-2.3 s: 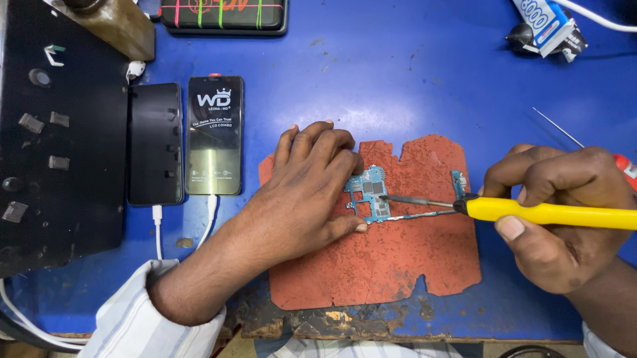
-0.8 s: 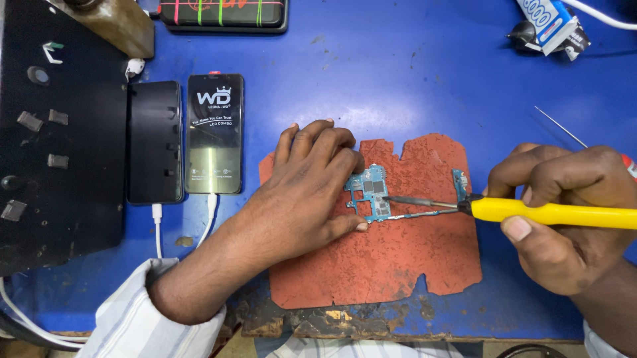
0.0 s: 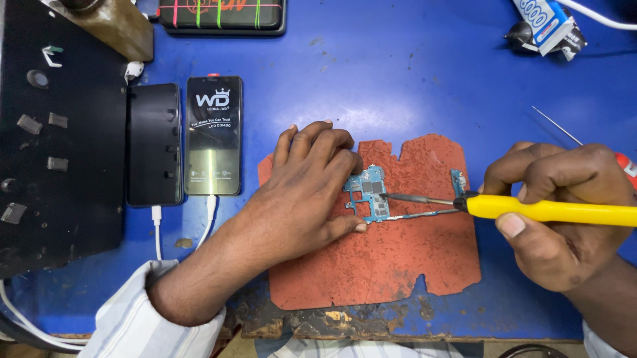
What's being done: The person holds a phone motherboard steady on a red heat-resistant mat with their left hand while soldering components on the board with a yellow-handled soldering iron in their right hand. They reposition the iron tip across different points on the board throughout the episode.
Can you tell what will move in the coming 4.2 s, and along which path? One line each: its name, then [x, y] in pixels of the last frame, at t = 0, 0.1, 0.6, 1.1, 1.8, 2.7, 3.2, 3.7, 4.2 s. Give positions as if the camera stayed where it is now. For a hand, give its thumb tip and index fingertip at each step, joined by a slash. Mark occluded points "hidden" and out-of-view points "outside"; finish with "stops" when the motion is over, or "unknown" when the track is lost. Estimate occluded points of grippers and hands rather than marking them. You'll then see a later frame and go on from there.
right hand: [504, 207]/[534, 182] [504, 207]/[534, 182] [500, 206]/[532, 182] [500, 207]/[531, 182] [500, 207]/[531, 180] [500, 207]/[531, 182] [500, 206]/[530, 181] [493, 208]/[525, 182] [488, 208]/[517, 182]

